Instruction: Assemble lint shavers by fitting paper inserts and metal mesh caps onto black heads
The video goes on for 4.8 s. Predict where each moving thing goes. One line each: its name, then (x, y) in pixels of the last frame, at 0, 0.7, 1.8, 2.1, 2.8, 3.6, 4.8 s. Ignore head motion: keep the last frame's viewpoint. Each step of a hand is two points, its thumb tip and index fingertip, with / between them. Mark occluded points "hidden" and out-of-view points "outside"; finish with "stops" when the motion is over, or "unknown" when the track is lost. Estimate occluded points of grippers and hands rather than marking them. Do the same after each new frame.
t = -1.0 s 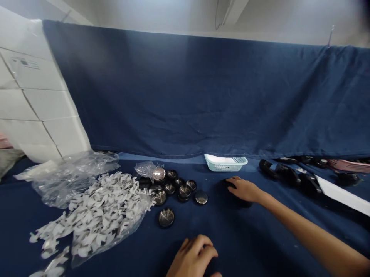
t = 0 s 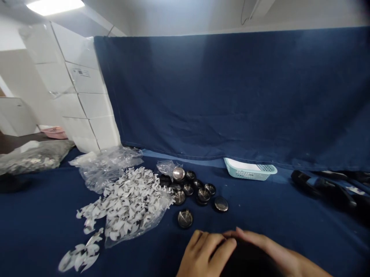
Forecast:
black lint shaver: (246, 260) (230, 245) (233, 254) (239, 236) (225, 213) (230, 220) (233, 213)
left hand: outside/(236, 242) outside/(220, 231) (221, 244)/(224, 245) (216, 234)/(220, 239) (221, 244)/(225, 246) (223, 251)/(226, 254) (224, 255)/(228, 260)

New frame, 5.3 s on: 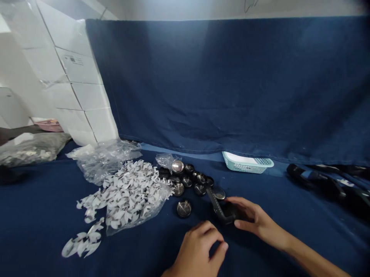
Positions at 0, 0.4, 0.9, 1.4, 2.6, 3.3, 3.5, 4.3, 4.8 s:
black lint shaver: (223, 209) (218, 188) (214, 181) (212, 184) (215, 189) (216, 231) (209, 249) outside (224, 245)
left hand: (222, 246)/(225, 248) (222, 249)/(226, 249) (224, 255)/(226, 253) (227, 258)/(226, 253) (227, 260)/(227, 255) (203, 213)/(205, 207) (201, 209)/(207, 213) outside (216, 203)/(215, 212)
right hand: (235, 223)/(227, 201) (233, 184)/(224, 187) (228, 180)/(221, 174) (224, 175)/(220, 185) (225, 181)/(220, 181) (240, 253)/(228, 217) (224, 275)/(217, 231) outside (236, 237)/(227, 234)

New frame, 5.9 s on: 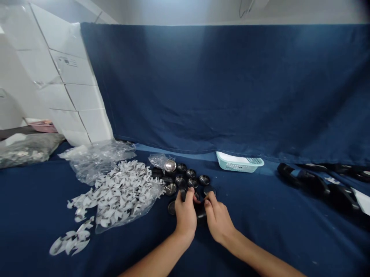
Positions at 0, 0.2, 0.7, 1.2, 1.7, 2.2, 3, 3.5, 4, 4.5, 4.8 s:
black lint shaver: (198, 208) (198, 213) (197, 215) (199, 210) (200, 204) (202, 186) (208, 208) (202, 189) (214, 201) (216, 206) (217, 208)
left hand: (192, 189)/(193, 197) (191, 192)/(193, 202) (190, 188)/(193, 196) (194, 188)/(195, 195) (198, 186)/(196, 185) (194, 182)/(194, 185) (194, 188)/(222, 206) (196, 187)/(201, 187) (214, 213)/(204, 191) (216, 219)/(204, 194) (216, 220)/(204, 196)
right hand: (208, 201)/(205, 205) (207, 205)/(203, 209) (206, 209)/(202, 209) (208, 205)/(204, 207) (210, 197)/(208, 205) (216, 183)/(204, 198) (221, 202)/(209, 176) (211, 192)/(209, 176) (232, 189)/(221, 194) (235, 193)/(221, 196) (235, 195)/(222, 198)

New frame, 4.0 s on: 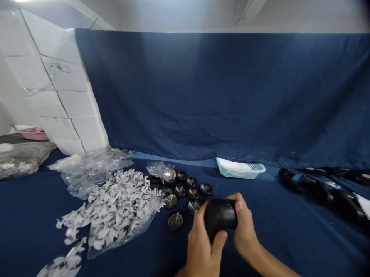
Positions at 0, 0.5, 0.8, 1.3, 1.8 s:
black lint shaver: (220, 217) (222, 223) (223, 225) (220, 222) (223, 219)
left hand: (220, 231)/(207, 205) (223, 239)/(208, 209) (223, 240)/(208, 210) (218, 229)/(210, 212) (223, 237)/(206, 206)
right hand: (237, 203)/(226, 208) (242, 208)/(226, 210) (242, 210)/(227, 213) (240, 211)/(226, 209) (239, 199)/(227, 206)

